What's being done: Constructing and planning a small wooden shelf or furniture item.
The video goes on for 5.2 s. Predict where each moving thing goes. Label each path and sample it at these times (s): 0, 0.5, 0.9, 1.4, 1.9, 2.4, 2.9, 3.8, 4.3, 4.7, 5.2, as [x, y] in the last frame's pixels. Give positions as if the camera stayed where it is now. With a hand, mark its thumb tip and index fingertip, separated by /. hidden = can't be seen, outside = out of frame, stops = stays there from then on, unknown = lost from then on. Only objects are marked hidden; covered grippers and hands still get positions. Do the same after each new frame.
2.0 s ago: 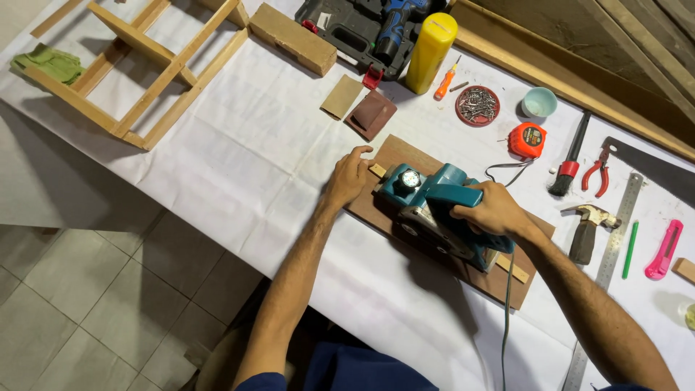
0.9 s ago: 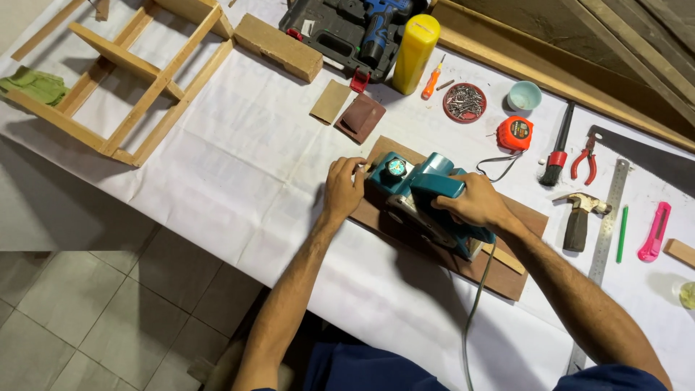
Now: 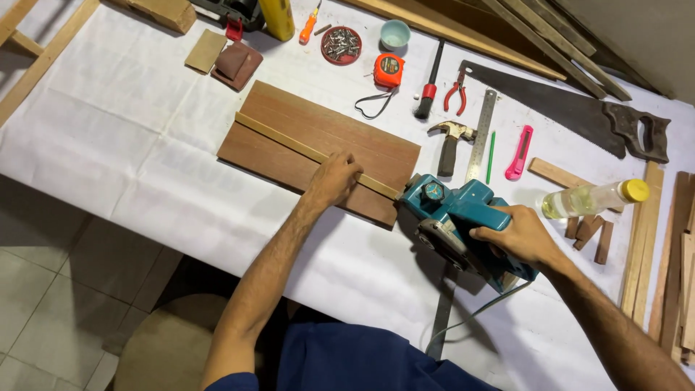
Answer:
teal electric planer: [465, 228] [460, 227] [444, 214] [424, 199] [397, 184] [367, 167] [343, 160] [294, 136] [286, 134] [287, 135] [374, 174]
thin light wooden strip: [317, 156] [319, 154] [320, 153] [326, 155] [322, 153] [298, 137] [271, 129] [355, 168] [350, 173] [350, 173] [305, 151]
left hand: [356, 179]/[358, 174] [356, 174]/[358, 171] [361, 177]/[362, 172] [329, 159]/[329, 154] [314, 151]/[312, 145] [282, 131]/[282, 123] [253, 123]/[254, 114] [235, 115]/[238, 97] [229, 114]/[234, 102] [229, 115]/[231, 106] [310, 160]/[314, 145]
right hand: [476, 234]/[482, 230] [474, 236]/[478, 225] [459, 222]/[458, 205] [439, 202]/[437, 191] [411, 186]/[411, 175] [381, 170]/[383, 157] [353, 161]/[360, 146] [302, 135]/[308, 127] [292, 133]/[299, 122] [292, 136]/[299, 128] [379, 177]/[387, 167]

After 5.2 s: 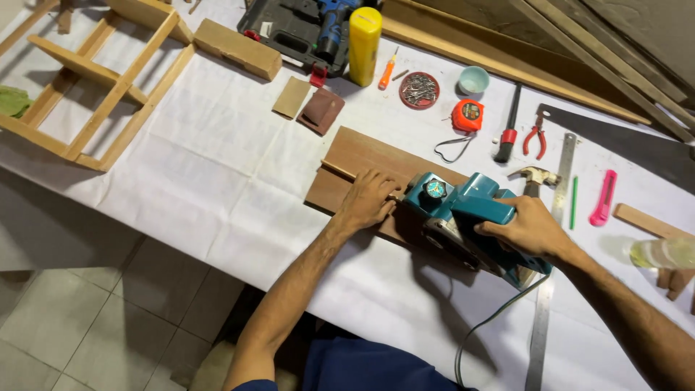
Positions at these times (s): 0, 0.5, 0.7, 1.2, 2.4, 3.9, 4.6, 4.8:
teal electric planer: [469, 224] [546, 261] [541, 270] [508, 250] [449, 220] [381, 188] [421, 199] [473, 226]
thin light wooden strip: [395, 197] [395, 199] [395, 199] [389, 194] [376, 190] [459, 232] [357, 185] [357, 185]
left hand: [392, 203]/[397, 188] [413, 213]/[413, 211] [415, 214]/[414, 212] [415, 210]/[414, 210] [348, 178]/[341, 164] [314, 168]/[322, 157] [374, 181]/[377, 169] [433, 197]/[438, 185]
right hand: [477, 229]/[481, 217] [568, 274]/[564, 253] [563, 282]/[555, 259] [534, 264]/[527, 245] [466, 227]/[464, 212] [385, 187]/[392, 173] [421, 194]/[424, 183] [478, 224]/[481, 217]

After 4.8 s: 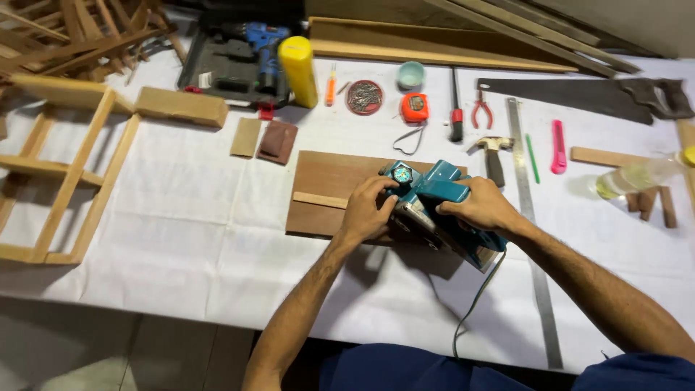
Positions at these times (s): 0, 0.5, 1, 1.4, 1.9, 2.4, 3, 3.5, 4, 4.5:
teal electric planer: [440, 212] [587, 265] [640, 279] [631, 274] [624, 275] [634, 290] stops
thin light wooden strip: [335, 202] [335, 202] [335, 202] [335, 202] [335, 202] [335, 202] [370, 211] [368, 208] [262, 199] [208, 206]
left hand: [395, 198]/[395, 185] [562, 231]/[569, 215] [643, 237]/[648, 233] [645, 240]/[644, 231] [639, 241]/[639, 231] [603, 233]/[605, 222] [400, 205]/[398, 195] [354, 212]/[350, 208] [246, 213]/[236, 203] [194, 215]/[185, 205]
right hand: [441, 209]/[443, 202] [614, 258]/[614, 264] [683, 267]/[679, 268] [674, 262]/[670, 265] [662, 261]/[658, 267] [628, 234]/[654, 204] [419, 219]/[419, 200] [380, 211]/[380, 203] [261, 191]/[255, 183] [215, 186]/[205, 186]

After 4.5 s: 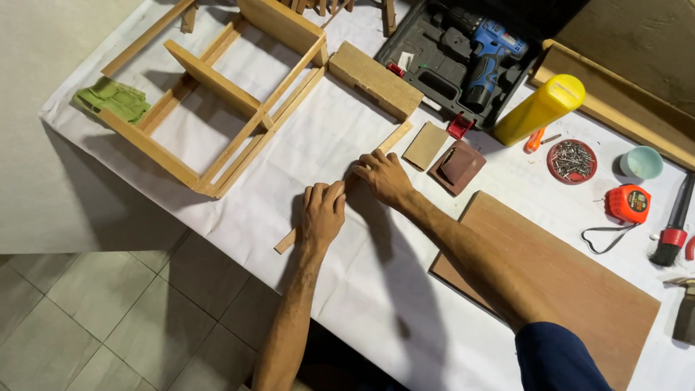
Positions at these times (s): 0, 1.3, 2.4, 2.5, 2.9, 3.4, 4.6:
thin light wooden strip: [345, 185] [369, 221] stops
left hand: [344, 197]/[341, 183] [384, 206]/[382, 194] outside outside outside outside outside
right hand: [370, 174]/[357, 167] [413, 190]/[404, 176] outside outside outside outside outside

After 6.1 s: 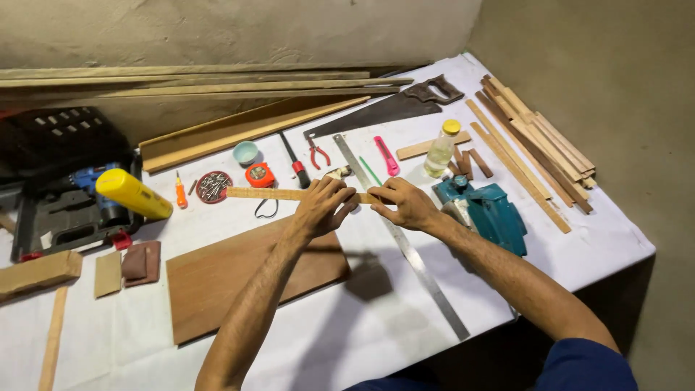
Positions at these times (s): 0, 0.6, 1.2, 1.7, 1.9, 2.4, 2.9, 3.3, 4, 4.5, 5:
teal electric planer: [483, 217] [483, 217] [483, 217] [483, 217] [483, 217] [478, 229] [478, 232] [469, 233] [393, 238] [365, 240] [352, 240]
thin golden wooden strip: [309, 195] [252, 260] [250, 263] [248, 261] [248, 261] [248, 261] [248, 261] [248, 261] [252, 263] stops
left hand: [353, 206]/[352, 193] [282, 255]/[278, 248] [286, 254]/[280, 242] [350, 232]/[350, 220] [400, 231]/[403, 219] [472, 217]/[476, 193] [467, 217]/[467, 198] [436, 218]/[430, 203] [300, 251]/[299, 247] [290, 257]/[292, 249] [281, 256]/[285, 243]
right hand: [374, 208]/[372, 191] [303, 248]/[301, 235] [306, 248]/[300, 234] [371, 222]/[365, 212] [424, 212]/[422, 199] [486, 209]/[499, 195] [483, 213]/[485, 215] [476, 221]/[478, 220] [394, 236]/[387, 220] [367, 234]/[360, 221] [355, 235]/[349, 225]

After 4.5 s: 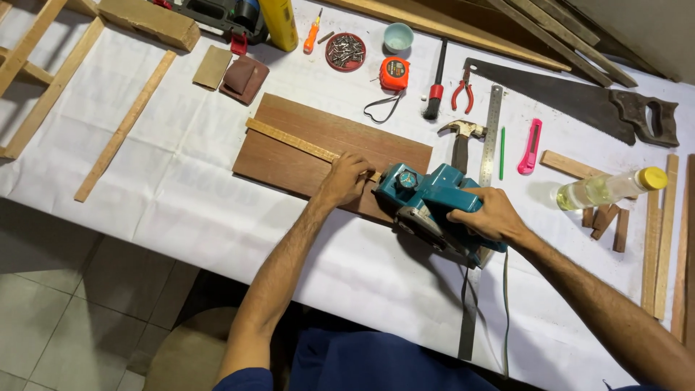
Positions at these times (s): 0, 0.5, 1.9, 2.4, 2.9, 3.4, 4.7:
teal electric planer: [438, 212] [424, 201] [375, 181] [344, 168] [317, 156] [300, 147] [393, 193]
thin golden wooden strip: [326, 154] [328, 158] [309, 152] [286, 144] [261, 133] [372, 183] [325, 165]
left hand: [365, 176]/[372, 171] [360, 170]/[371, 161] [273, 141]/[258, 124] [251, 137]/[245, 123] [241, 128]/[244, 118] [234, 123]/[244, 117] [319, 166]/[322, 155]
right hand: [453, 217]/[455, 198] [441, 207]/[441, 191] [384, 179]/[387, 166] [351, 166]/[357, 155] [319, 150]/[324, 143] [298, 141]/[307, 136] [394, 193]/[401, 183]

